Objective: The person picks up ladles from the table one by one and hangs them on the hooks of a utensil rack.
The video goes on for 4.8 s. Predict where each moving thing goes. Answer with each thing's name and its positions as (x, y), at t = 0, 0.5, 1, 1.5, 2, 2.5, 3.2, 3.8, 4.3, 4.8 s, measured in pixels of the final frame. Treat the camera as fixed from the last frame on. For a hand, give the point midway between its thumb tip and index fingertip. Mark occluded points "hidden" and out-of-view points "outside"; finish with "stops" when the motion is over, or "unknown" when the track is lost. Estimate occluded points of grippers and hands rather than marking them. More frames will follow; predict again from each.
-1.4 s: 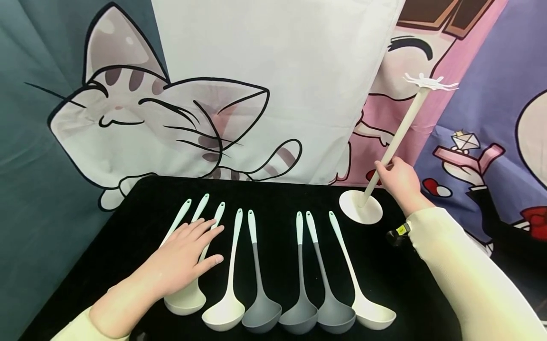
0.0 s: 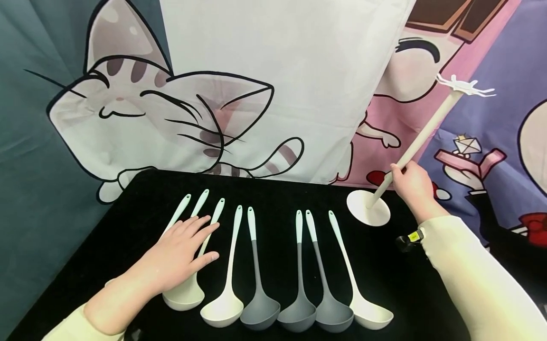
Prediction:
white utensil rack: (414, 149) (430, 141) (402, 129) (353, 126) (317, 133) (302, 132) (293, 137) (288, 136) stops
left hand: (216, 241) (216, 240) (214, 243) (212, 244) (208, 245) (204, 246) (203, 246) unknown
right hand: (396, 168) (408, 165) (379, 157) (332, 157) (302, 160) (289, 156) (282, 159) (279, 161) (282, 170) (309, 198)

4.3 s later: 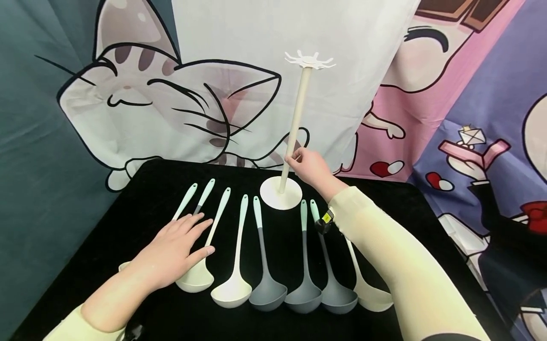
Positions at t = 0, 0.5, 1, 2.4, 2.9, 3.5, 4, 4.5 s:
white ladle with mint handle: (354, 258) (354, 258) (354, 258) (354, 257) (362, 251) (362, 213) (346, 167) (343, 135)
left hand: (210, 236) (214, 236) (218, 236) (217, 232) (226, 210) (242, 175) (270, 156) (286, 152)
right hand: (289, 161) (315, 188) (346, 224) (355, 262) (360, 255) (361, 223) (343, 182) (337, 152)

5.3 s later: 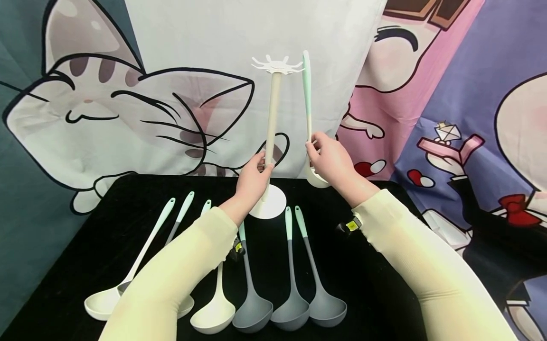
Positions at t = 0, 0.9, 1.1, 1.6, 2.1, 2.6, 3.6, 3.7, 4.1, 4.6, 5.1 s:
white ladle with mint handle: (309, 123) (298, 127) (295, 126) (290, 125) stops
right hand: (306, 145) (295, 149) (290, 149) (285, 150) (290, 163) (306, 185) (314, 254) (314, 258) (315, 270) (314, 280) (316, 280)

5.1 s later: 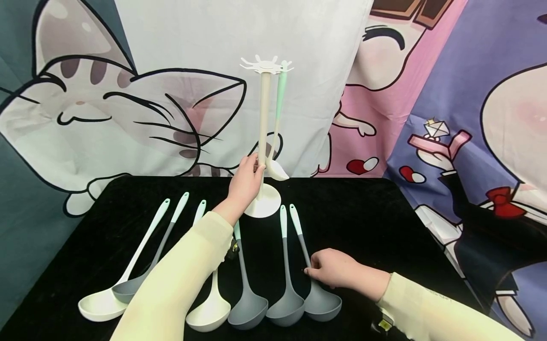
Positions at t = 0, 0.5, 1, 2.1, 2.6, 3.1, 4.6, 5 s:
gray ladle with mint handle: (309, 264) (310, 262) (311, 261) (318, 243) (323, 225) (323, 204) (307, 153) (303, 150)
right hand: (310, 277) (312, 274) (313, 274) (319, 259) (323, 242) (322, 223) (305, 180) (301, 176)

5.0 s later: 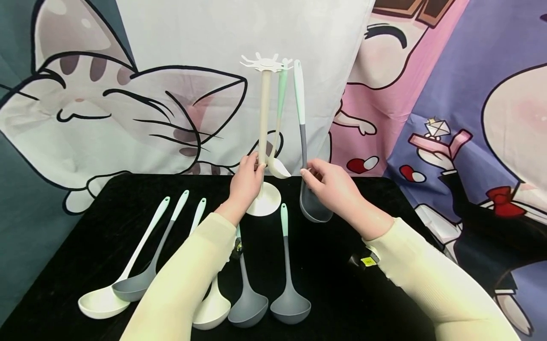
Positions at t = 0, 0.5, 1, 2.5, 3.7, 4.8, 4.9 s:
gray ladle with mint handle: (304, 149) (299, 148) (291, 146) (295, 148) (280, 139) (276, 136) (276, 136)
right hand: (302, 175) (297, 173) (290, 174) (296, 172) (274, 164) (288, 183) (291, 188)

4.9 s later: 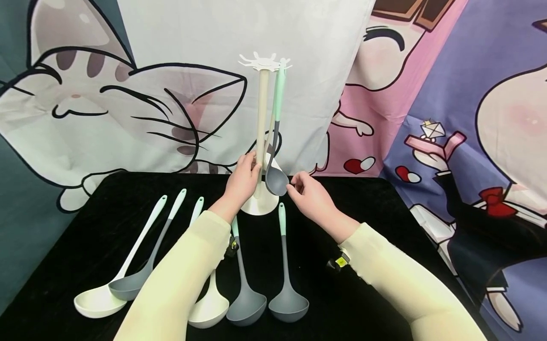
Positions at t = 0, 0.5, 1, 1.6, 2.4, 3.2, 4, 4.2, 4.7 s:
gray ladle with mint handle: (285, 263) (285, 263) (285, 263) (285, 263) (286, 263) (290, 262) (300, 252) (304, 247) (308, 224)
right hand: (289, 187) (292, 223) (289, 262) (288, 276) (285, 269) (288, 267) (298, 260) (302, 254) (305, 231)

